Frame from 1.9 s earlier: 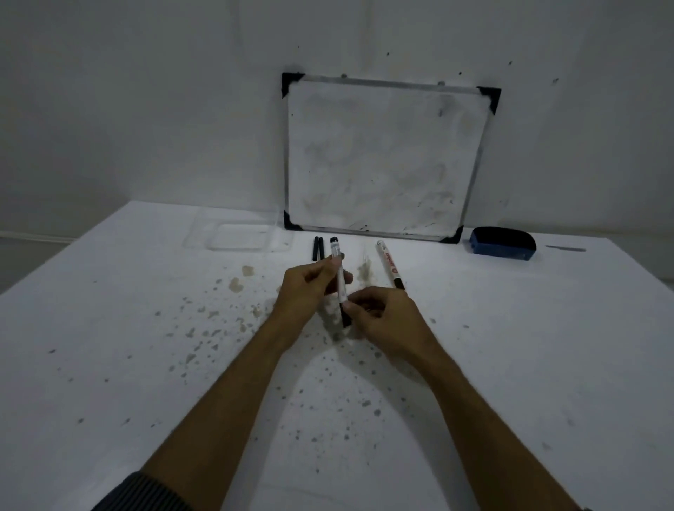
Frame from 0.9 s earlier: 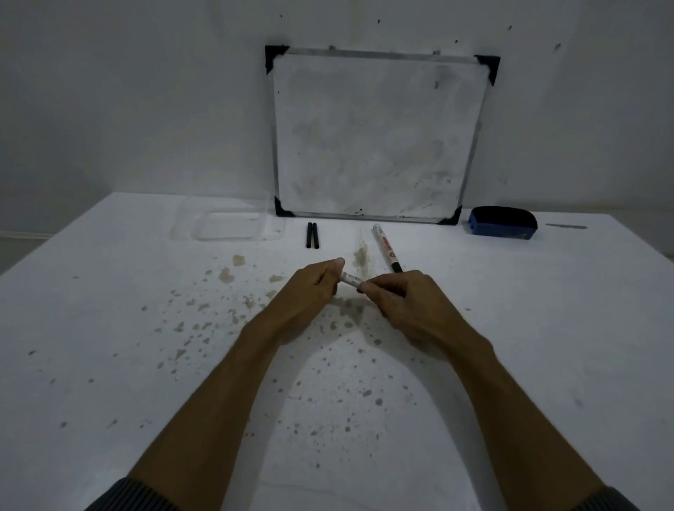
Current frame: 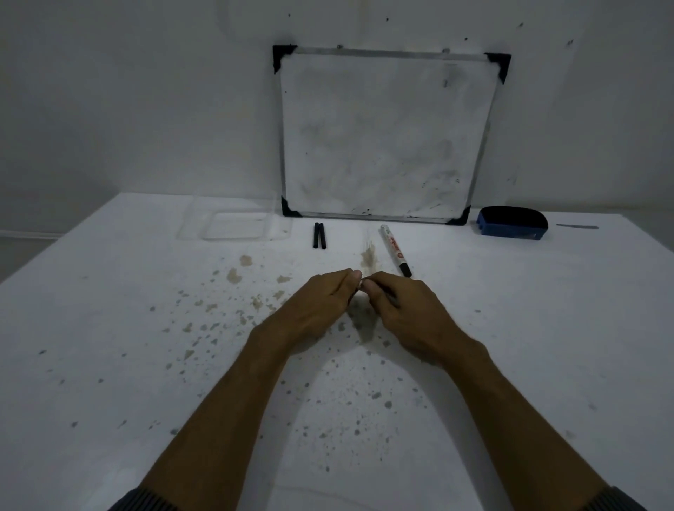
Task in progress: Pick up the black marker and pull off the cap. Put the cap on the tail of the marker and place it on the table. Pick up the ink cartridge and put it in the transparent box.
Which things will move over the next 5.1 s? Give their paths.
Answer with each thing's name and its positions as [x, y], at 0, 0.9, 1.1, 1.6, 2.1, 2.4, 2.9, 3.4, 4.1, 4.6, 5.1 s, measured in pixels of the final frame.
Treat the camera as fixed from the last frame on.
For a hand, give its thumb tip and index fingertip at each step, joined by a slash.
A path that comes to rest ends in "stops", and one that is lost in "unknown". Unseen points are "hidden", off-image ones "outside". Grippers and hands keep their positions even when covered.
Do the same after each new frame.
white marker with black cap: [362, 282] [377, 272] [378, 257] [421, 257] [381, 263] [386, 256] [427, 251] [379, 287] [387, 291] stops
black ink cartridge: hidden hidden hidden hidden hidden hidden [376, 276] [318, 264] [230, 227] [248, 212] hidden
left hand: [360, 269]/[354, 302] [362, 263]/[364, 253] [346, 249]/[347, 248] [358, 263]/[389, 274] [358, 270]/[389, 269] [358, 267]/[386, 269] [362, 276]/[371, 279] [314, 264]/[316, 257] [226, 228]/[229, 222] [240, 207]/[242, 208] [271, 216]/[275, 198]
right hand: [366, 281]/[359, 284] [373, 277]/[374, 256] [381, 261]/[396, 244] [415, 244]/[401, 258] [368, 262]/[370, 271] [376, 253]/[374, 258] [422, 241]/[405, 251] [378, 288]/[385, 280] [266, 286]/[280, 257] [273, 266]/[285, 254] [297, 252]/[291, 246]

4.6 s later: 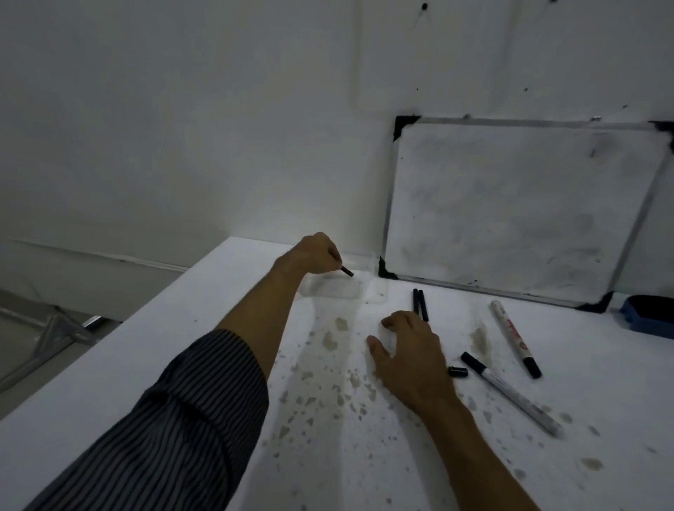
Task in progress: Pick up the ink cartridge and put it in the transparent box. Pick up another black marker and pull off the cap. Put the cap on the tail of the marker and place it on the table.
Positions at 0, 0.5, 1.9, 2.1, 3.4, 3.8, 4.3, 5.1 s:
white marker with black cap: [512, 394] [512, 394] [524, 353] [524, 371] [467, 364] [409, 378] [433, 389] [448, 401]
small black end plug: [457, 372] [457, 372] [457, 372] [457, 372] [457, 372] [457, 372] [469, 367] [491, 359]
black ink cartridge: [416, 302] [416, 302] [439, 309] [458, 338] hidden hidden hidden hidden
left hand: [339, 265]/[339, 265] [381, 287]/[386, 267] [434, 306]/[441, 323] [455, 341]/[465, 340] [431, 327]/[462, 325] [417, 323]/[439, 333] [465, 353]/[472, 354] [480, 365]/[491, 375]
right hand: [372, 337]/[384, 323] [405, 330]/[396, 320] [533, 358]/[514, 350] [530, 359]/[512, 366] [483, 378]/[497, 384] [471, 380]/[469, 351] [514, 356]/[503, 340] [507, 364]/[497, 347]

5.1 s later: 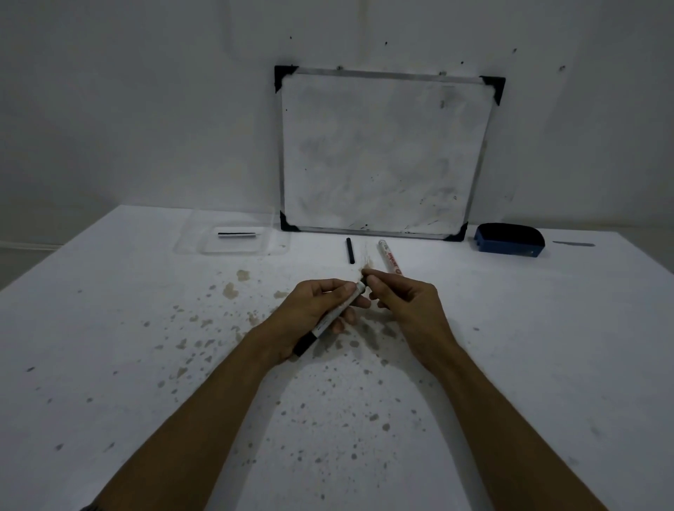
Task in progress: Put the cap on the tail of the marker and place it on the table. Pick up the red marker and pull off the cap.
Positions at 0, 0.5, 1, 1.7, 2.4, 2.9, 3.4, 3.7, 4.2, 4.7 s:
white marker with black cap: [330, 318] [328, 323] [360, 304] [450, 262] stops
white marker with red label: [391, 260] [391, 260] [391, 260] [391, 260] [391, 260] [341, 266] [366, 297] [374, 303] [365, 308] [336, 318]
small black end plug: [364, 280] [363, 288] [398, 263] [435, 238] stops
small white and black end plug: hidden hidden hidden hidden hidden hidden hidden hidden [392, 296] [374, 300]
left hand: [352, 284]/[364, 293] [355, 291]/[360, 306] [350, 263]/[366, 266] [391, 290]/[382, 278] [367, 266]/[372, 267] [330, 251]/[346, 258] [360, 297]/[362, 281] [369, 308]/[374, 288] [364, 300]/[376, 309] [330, 279]/[344, 294]
right hand: [373, 280]/[367, 269] [370, 289]/[362, 281] [363, 299]/[376, 287] [456, 264]/[465, 271] [393, 272]/[411, 265] [356, 287]/[355, 287] [400, 271]/[375, 303] [385, 274]/[379, 318] [410, 269]/[397, 308] [377, 304]/[378, 295]

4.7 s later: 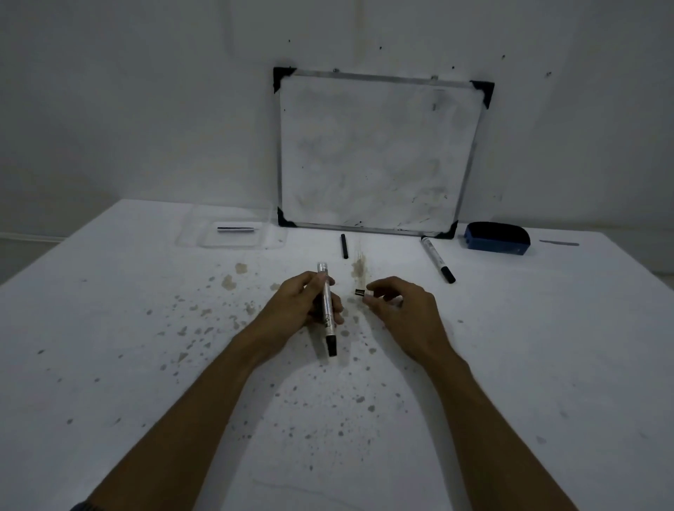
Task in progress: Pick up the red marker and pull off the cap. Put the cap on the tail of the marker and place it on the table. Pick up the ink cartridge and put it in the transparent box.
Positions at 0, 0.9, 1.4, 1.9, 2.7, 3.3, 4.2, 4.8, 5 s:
white marker with red label: [327, 309] [374, 274] [354, 283] [368, 270] [347, 285] [349, 296] [351, 313] stops
black ink cartridge: hidden hidden hidden hidden [309, 270] [254, 283] [238, 221] stops
left hand: [323, 272]/[336, 287] [341, 272]/[356, 276] [333, 283]/[368, 289] [337, 281]/[369, 292] [301, 272]/[308, 266] [248, 281]/[255, 280] [232, 214]/[236, 215] [294, 275]/[302, 270] [321, 282]/[329, 277]
right hand: [367, 296]/[368, 288] [373, 266]/[360, 274] [339, 279]/[346, 287] [358, 262]/[358, 275] [341, 295]/[354, 282] [281, 307]/[285, 287] [260, 277]/[276, 253] [324, 274]/[307, 270] [339, 291]/[352, 282]

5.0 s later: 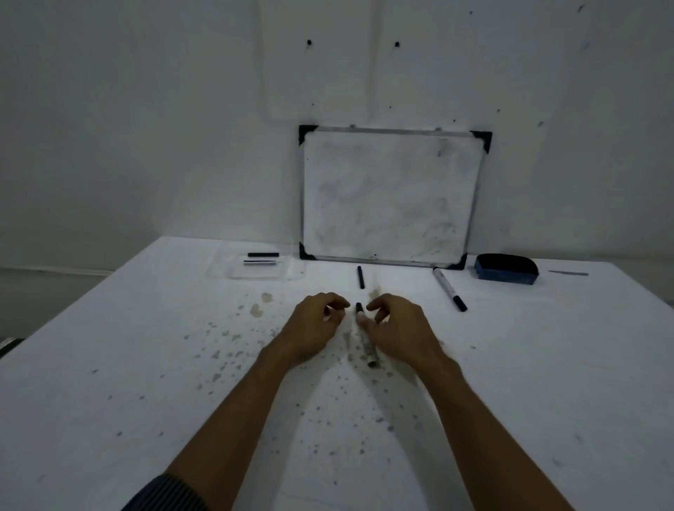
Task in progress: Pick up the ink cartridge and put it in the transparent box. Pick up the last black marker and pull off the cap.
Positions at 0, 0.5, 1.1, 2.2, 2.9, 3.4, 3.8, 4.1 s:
white marker with red label: [366, 336] [389, 308] [407, 297] [386, 300] [382, 304] [365, 301] [336, 324] [342, 327]
black ink cartridge: [360, 277] [360, 277] [359, 269] [327, 278] [341, 283] hidden hidden hidden
small white and black end plug: [379, 326] [379, 326] [379, 326] [379, 326] [379, 326] [378, 325] [378, 325] [388, 297]
left hand: [340, 309]/[347, 305] [338, 300]/[340, 299] [363, 271]/[348, 271] [319, 277]/[325, 272] [336, 283]/[340, 277] [354, 290]/[349, 271] [349, 297]/[357, 287] [362, 303]/[369, 296]
right hand: [358, 317]/[369, 310] [392, 294]/[383, 287] [412, 288]/[422, 291] [381, 301]/[384, 290] [379, 306]/[384, 296] [366, 311]/[370, 299] [379, 325]/[380, 316] [394, 297]/[391, 287]

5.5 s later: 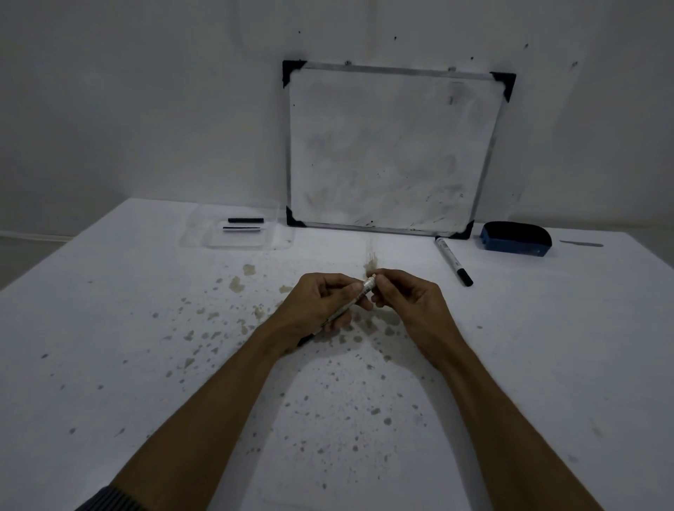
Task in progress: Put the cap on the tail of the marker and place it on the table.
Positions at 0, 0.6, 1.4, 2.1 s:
white marker with red label: [337, 311] [386, 278] [444, 257] [443, 253]
small white and black end plug: [371, 282] [364, 239] [432, 242] [440, 237]
left hand: [358, 283]/[368, 292] [367, 249]/[383, 254] [388, 280]/[382, 274] [386, 280]/[383, 273]
right hand: [382, 279]/[372, 274] [383, 288]/[386, 288] [454, 264]/[461, 269] [440, 262]/[458, 263]

